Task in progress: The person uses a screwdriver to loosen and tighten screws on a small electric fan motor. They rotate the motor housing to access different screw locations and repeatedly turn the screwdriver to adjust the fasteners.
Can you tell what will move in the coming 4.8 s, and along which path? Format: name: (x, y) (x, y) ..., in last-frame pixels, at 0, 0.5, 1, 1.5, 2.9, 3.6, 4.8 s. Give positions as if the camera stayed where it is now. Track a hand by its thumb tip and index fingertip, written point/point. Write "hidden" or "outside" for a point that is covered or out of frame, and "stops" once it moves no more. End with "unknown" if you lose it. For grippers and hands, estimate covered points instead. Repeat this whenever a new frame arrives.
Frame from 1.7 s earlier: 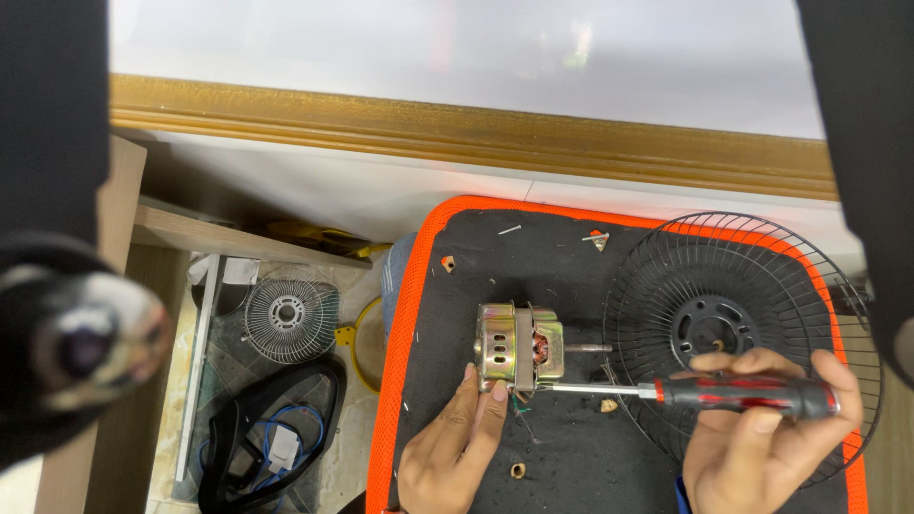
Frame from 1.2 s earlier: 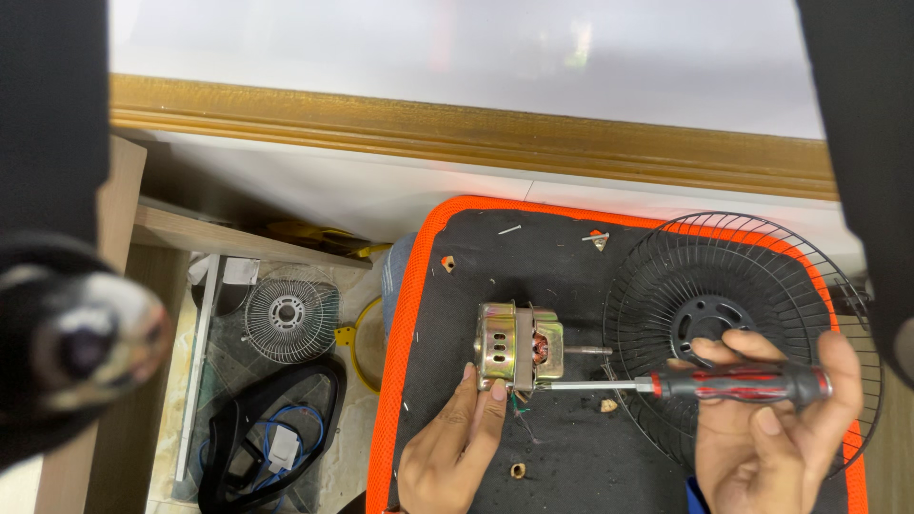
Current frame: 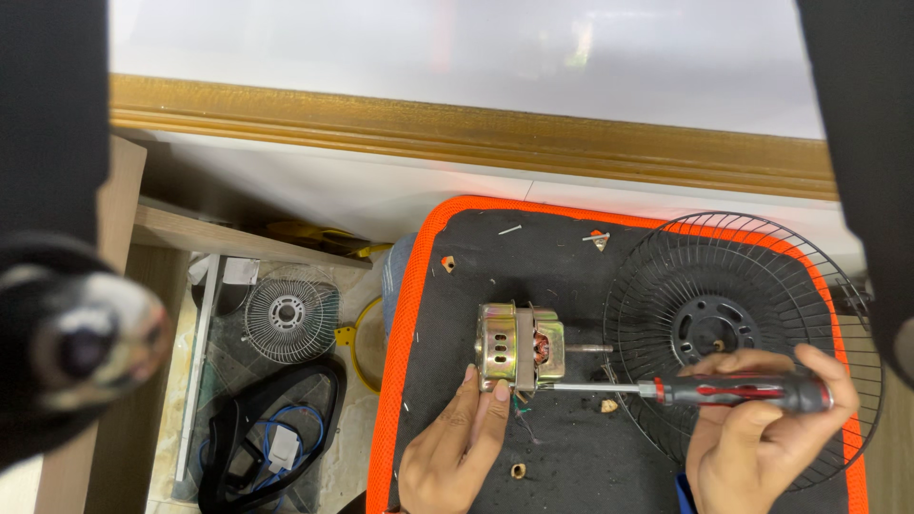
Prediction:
right hand: (762, 385)/(806, 349) (773, 389)/(802, 342) (766, 403)/(836, 363) (757, 404)/(827, 354) (760, 377)/(809, 341) (756, 397)/(830, 350) (780, 399)/(820, 354)

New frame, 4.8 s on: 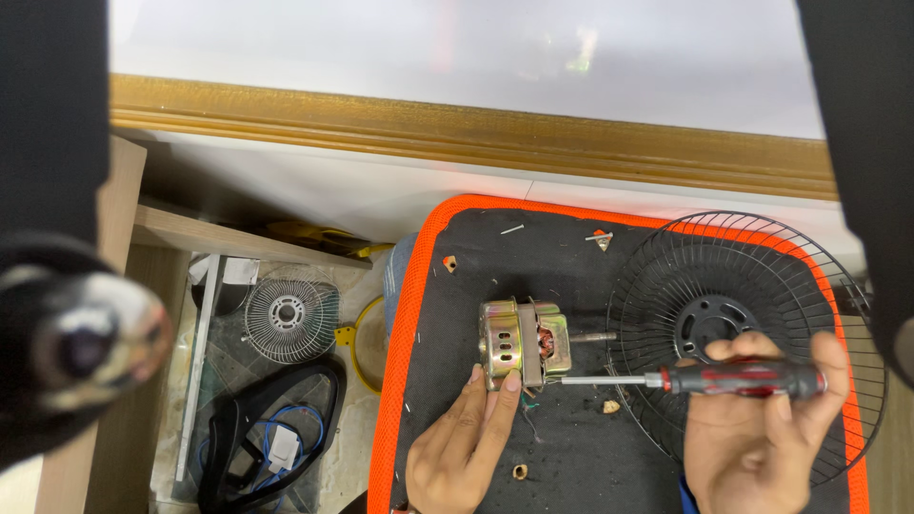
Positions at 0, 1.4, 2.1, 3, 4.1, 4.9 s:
right hand: (781, 397)/(821, 352) (767, 400)/(828, 357) (777, 383)/(822, 354) (771, 384)/(821, 358) (762, 375)/(812, 335) (766, 392)/(818, 345)

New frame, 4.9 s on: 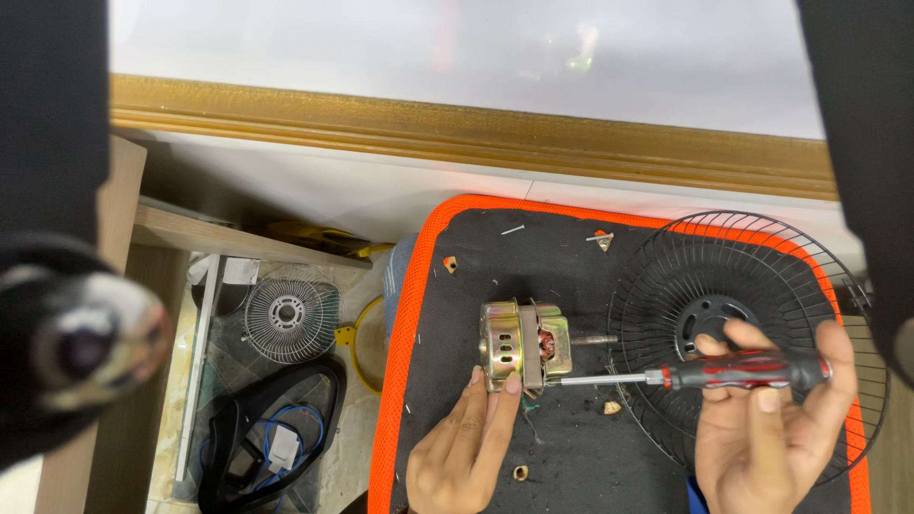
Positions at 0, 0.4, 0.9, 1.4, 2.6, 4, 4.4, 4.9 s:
red and black screwdriver: (694, 376) (696, 377) (699, 378) (703, 391) (702, 389) (701, 394) (694, 397) (697, 388)
left hand: (499, 399)/(507, 375) (500, 400)/(508, 376) (502, 400)/(511, 378) (501, 401)/(508, 379) (506, 407)/(510, 377) (507, 405)/(505, 382) (489, 413)/(503, 378) (496, 417)/(506, 378)
right hand: (766, 391)/(817, 344) (760, 398)/(841, 346) (750, 396)/(851, 358) (767, 407)/(840, 368) (767, 407)/(849, 373) (760, 417)/(841, 383) (767, 429)/(829, 376) (777, 416)/(828, 365)

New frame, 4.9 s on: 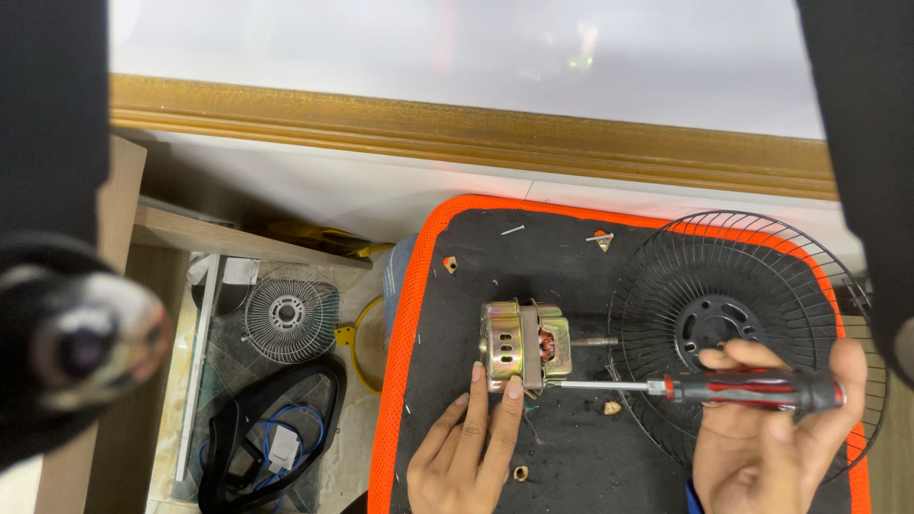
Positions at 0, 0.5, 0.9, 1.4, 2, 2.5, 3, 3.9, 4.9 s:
red and black screwdriver: (698, 388) (704, 398) (703, 403) (705, 407) (696, 387) (696, 388) (699, 394) (699, 390) (699, 400)
right hand: (779, 416)/(830, 365) (791, 417)/(836, 364) (804, 428)/(836, 373) (794, 426)/(842, 385) (774, 417)/(844, 362) (776, 406)/(834, 359) (771, 407)/(836, 367) (772, 404)/(830, 367) (773, 398)/(831, 368)

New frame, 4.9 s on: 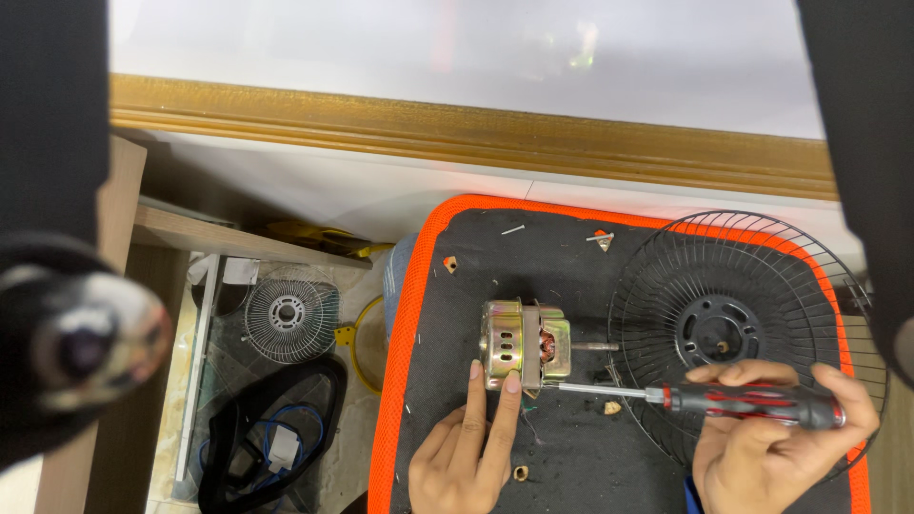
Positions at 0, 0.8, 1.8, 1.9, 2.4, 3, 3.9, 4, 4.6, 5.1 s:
red and black screwdriver: (698, 400) (699, 397) (697, 394) (692, 385) (764, 404) (744, 395) (720, 472) (699, 487) (674, 477) (672, 464)
small metal fan motor: (524, 346) (525, 345) (526, 344) (525, 344) (525, 343) (517, 375) (553, 383) (554, 374) (551, 365) (551, 366)
left hand: (481, 420)/(506, 375) (487, 413)/(504, 376) (488, 416)/(506, 374) (501, 400)/(501, 364) (523, 407)/(541, 315) (545, 408)/(497, 320) (550, 420)/(521, 336) (549, 416)/(518, 334) (549, 406)/(503, 329) (550, 404)/(501, 330)
right hand: (772, 397)/(831, 368) (761, 397)/(814, 365) (749, 406)/(810, 375) (757, 405)/(815, 365) (848, 412)/(856, 378) (828, 408)/(846, 380) (783, 475)/(796, 447) (773, 492)/(756, 471) (753, 504)/(741, 477) (728, 500)/(746, 462)

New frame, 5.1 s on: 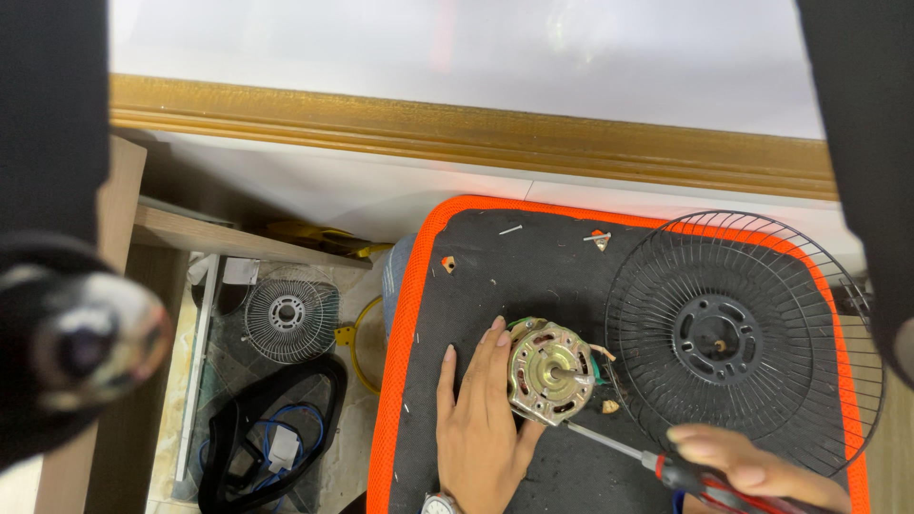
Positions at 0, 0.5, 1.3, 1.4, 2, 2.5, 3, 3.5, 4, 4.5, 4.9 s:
red and black screwdriver: (673, 471) (645, 471) (647, 478) (643, 475) (628, 492) (655, 470) (656, 466) (648, 471) stops
right hand: (729, 509)/(748, 471) outside/(725, 471) outside/(746, 477) (792, 501)/(726, 468) (687, 510)/(689, 499) (749, 511)/(745, 463) outside/(764, 476) outside/(719, 477) (720, 500)/(706, 469) outside/(736, 484) outside/(721, 482)

